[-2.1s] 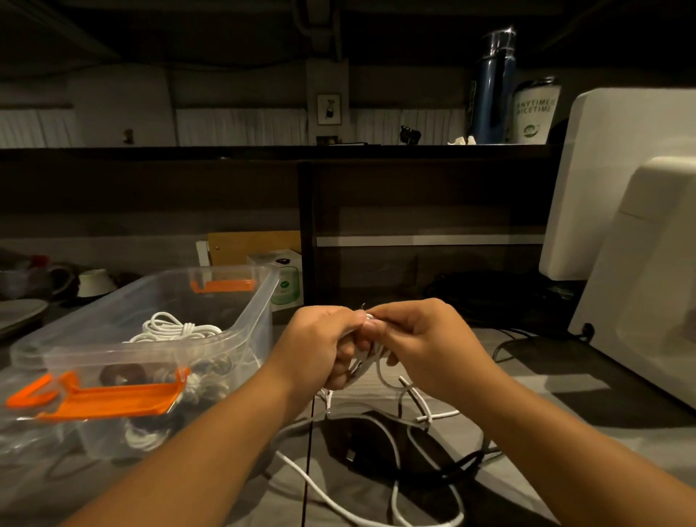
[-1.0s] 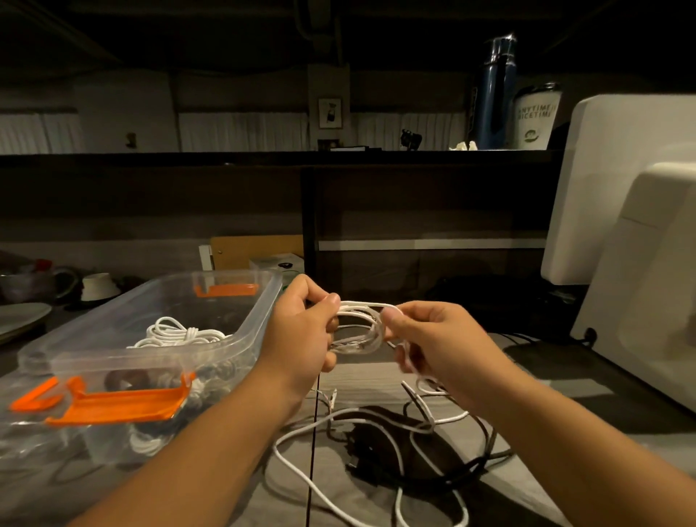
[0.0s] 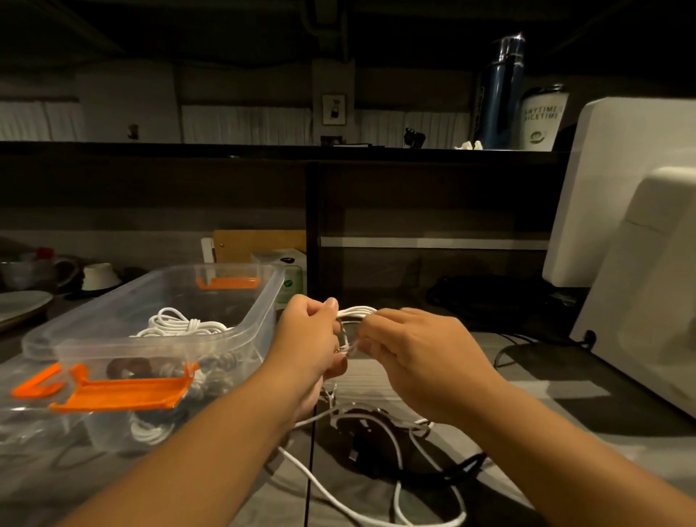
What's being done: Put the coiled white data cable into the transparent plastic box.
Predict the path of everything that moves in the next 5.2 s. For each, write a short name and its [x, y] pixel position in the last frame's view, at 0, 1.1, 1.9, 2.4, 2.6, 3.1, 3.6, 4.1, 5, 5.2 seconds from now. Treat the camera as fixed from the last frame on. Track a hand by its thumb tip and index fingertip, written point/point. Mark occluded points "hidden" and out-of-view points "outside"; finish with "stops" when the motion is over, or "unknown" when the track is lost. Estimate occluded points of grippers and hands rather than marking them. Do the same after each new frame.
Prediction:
white data cable: [351, 324] [396, 358] [368, 328] [399, 360] [398, 329] [372, 339] [411, 367] [364, 310] [391, 353] [378, 328]
left hand: [330, 299]/[335, 312] [384, 371]/[399, 360] [364, 331]/[367, 318] [385, 372]/[392, 357] [382, 341]/[385, 324] [364, 340]/[370, 335] [397, 374]/[397, 334] [355, 321]/[358, 307] [399, 367]/[394, 341] [386, 343]/[377, 323]
right hand: [361, 337]/[352, 342] [390, 310]/[390, 326] [373, 348]/[376, 360] [395, 333]/[394, 333] [392, 345]/[384, 357] [388, 323]/[378, 332] [400, 335]/[393, 347] [386, 323]/[384, 331] [393, 326]/[393, 332] [402, 343]/[388, 342]

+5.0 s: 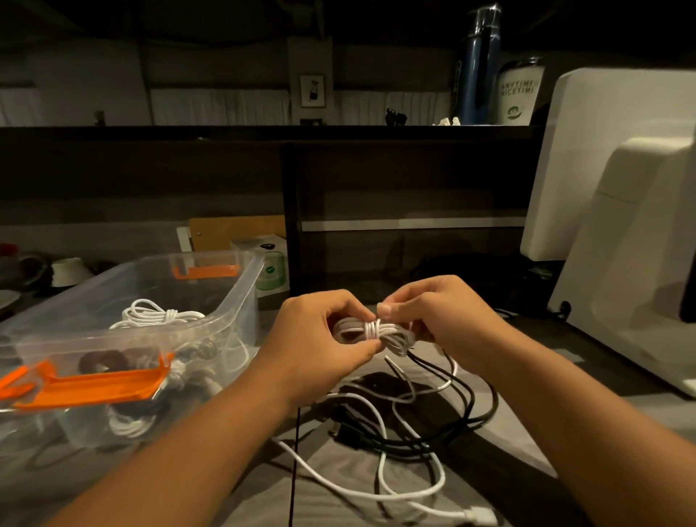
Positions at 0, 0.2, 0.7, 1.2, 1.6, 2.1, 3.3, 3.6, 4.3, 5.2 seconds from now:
white data cable: [374, 332] [361, 309] [372, 330] [370, 325] [346, 297] [357, 298] [356, 309] [351, 316] [357, 311] [353, 309]
left hand: [383, 345]/[377, 321] [369, 322]/[359, 303] [381, 343]/[373, 323] [379, 329]/[380, 309] [351, 300]/[355, 287] [355, 309]/[360, 299] [350, 309]/[363, 311] [349, 311]/[359, 308] [345, 305]/[361, 311] [350, 294]/[364, 310]
right hand: [376, 305]/[376, 312] [385, 322]/[372, 322] [365, 303]/[366, 305] [383, 315]/[370, 307] [349, 315]/[345, 303] [363, 304]/[355, 308] [364, 313]/[361, 297] [363, 321]/[355, 310] [367, 323]/[360, 320] [364, 301]/[360, 295]

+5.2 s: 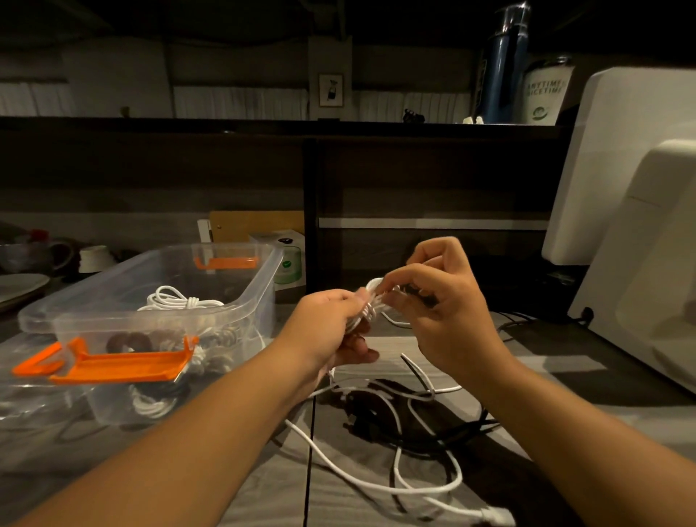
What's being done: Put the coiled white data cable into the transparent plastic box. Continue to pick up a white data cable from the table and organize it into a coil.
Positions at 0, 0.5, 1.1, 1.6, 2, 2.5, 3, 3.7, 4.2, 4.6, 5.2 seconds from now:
white data cable: [371, 304] [364, 284] [382, 274] [302, 202] [178, 256] [191, 297] stops
white data cable: [391, 418] [391, 418] [391, 418] [391, 418] [391, 418] [391, 418] [391, 418] [390, 414] [385, 397] [384, 391] [406, 383]
left hand: [367, 289]/[381, 306] [359, 281]/[366, 287] [358, 272]/[362, 266] [279, 210]/[274, 198] [164, 245]/[151, 245] [171, 267]/[168, 274] [313, 254]/[313, 258] [358, 317]/[368, 324] [373, 321]/[362, 261] [336, 262]/[378, 306] [351, 266]/[367, 279]
right hand: [382, 297]/[379, 289] [374, 304]/[374, 305] [406, 264]/[405, 259] [334, 180]/[331, 191] [206, 233]/[209, 249] [227, 256]/[217, 275] [312, 246]/[308, 256] [389, 383]/[371, 388] [383, 309]/[369, 311] [407, 298]/[395, 304] [390, 287]/[375, 306]

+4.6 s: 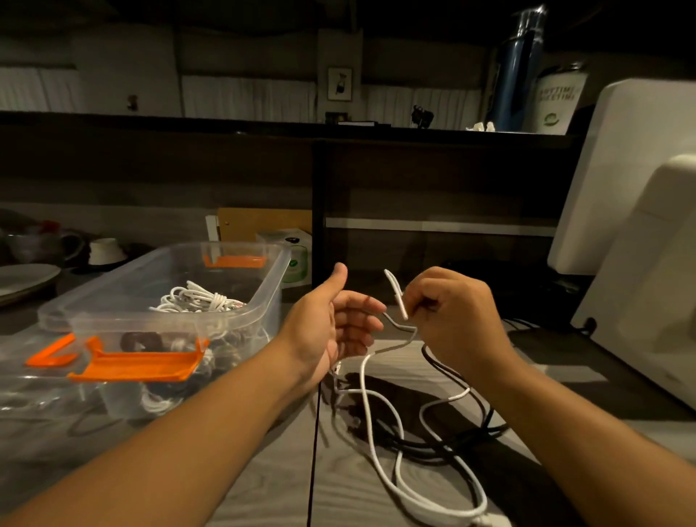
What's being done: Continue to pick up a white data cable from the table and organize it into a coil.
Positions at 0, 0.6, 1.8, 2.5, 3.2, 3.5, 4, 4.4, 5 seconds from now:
white data cable: [386, 397] [407, 391] [410, 388] [359, 343] [383, 317] [365, 301] [361, 303] [354, 285] [386, 319]
black cable: [444, 438] [444, 438] [444, 438] [390, 387] [413, 362] [384, 363] [377, 372] [370, 423] [381, 421]
left hand: [343, 268]/[383, 313] [358, 273]/[374, 287] [363, 297]/[367, 328] [331, 237]/[377, 261] [416, 322]/[391, 331] [335, 241]/[390, 288] [413, 322]/[382, 328] [328, 232]/[395, 276] [428, 334]/[397, 346]
right hand: [412, 305]/[400, 311] [396, 294]/[380, 312] [380, 330]/[372, 345] [341, 359]/[340, 374] [399, 280]/[391, 300] [377, 312]/[370, 328] [380, 300]/[375, 320] [385, 322]/[376, 344] [399, 287]/[408, 308]

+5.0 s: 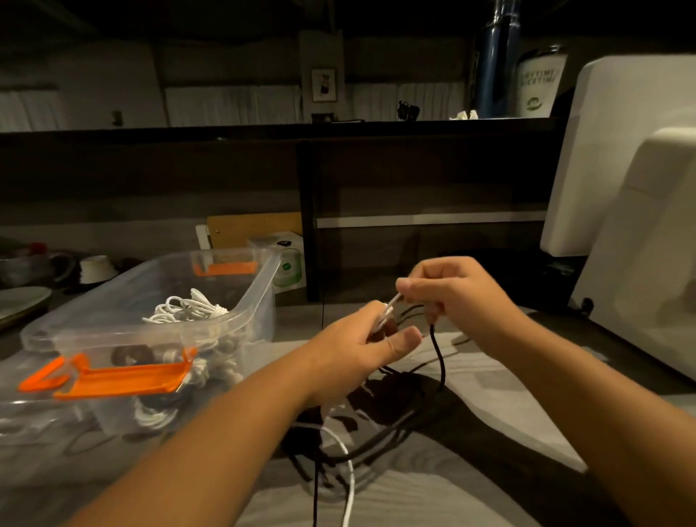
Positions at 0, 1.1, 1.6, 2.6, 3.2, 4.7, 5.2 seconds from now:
white data cable: [385, 315] [367, 309] [352, 294] [371, 330] [340, 280] [365, 311] [365, 301]
black cable: [386, 418] [375, 386] [373, 416] [364, 428] stops
left hand: [425, 327]/[396, 341] [407, 315]/[375, 336] [334, 235]/[395, 273] [394, 373]/[385, 354] [358, 281]/[380, 257] [365, 290]/[374, 296] [354, 277]/[365, 274]
right hand: [394, 281]/[404, 302] [393, 298]/[387, 303] [363, 342]/[358, 360] [392, 310]/[392, 300] [346, 351]/[332, 358] [376, 299]/[373, 294] [379, 286]/[374, 288]

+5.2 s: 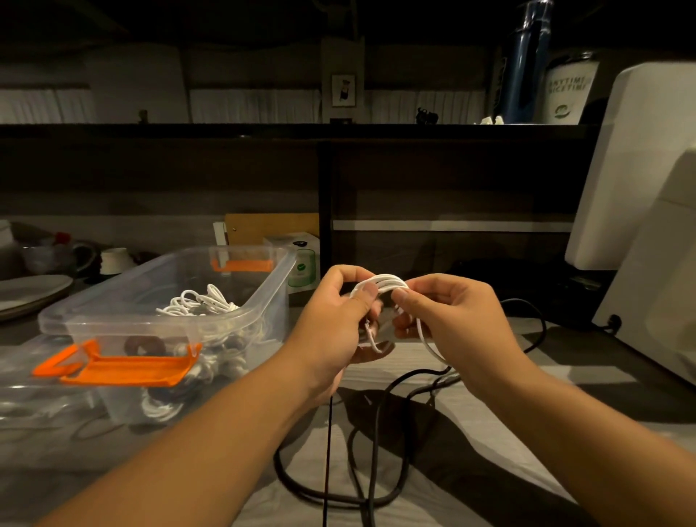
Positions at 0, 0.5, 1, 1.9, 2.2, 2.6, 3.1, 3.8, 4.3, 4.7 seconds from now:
white data cable: [381, 304] [386, 299] [383, 299] [387, 301] [353, 292] [363, 317] [402, 321] [427, 311] [379, 311] [410, 345]
left hand: [370, 279]/[382, 277] [367, 274]/[373, 287] [358, 276]/[367, 289] [366, 260]/[360, 282] [323, 259]/[331, 281] [347, 283]/[349, 308] [397, 320]/[404, 312] [410, 333]/[412, 313] [375, 319]/[380, 305] [388, 353]/[401, 336]
right hand: [396, 290]/[391, 292] [407, 279]/[393, 293] [404, 288]/[387, 294] [385, 292]/[380, 317] [348, 337]/[353, 370] [370, 335]/[361, 330] [417, 272]/[414, 291] [417, 306]/[417, 326] [396, 318]/[383, 323] [405, 319]/[399, 323]

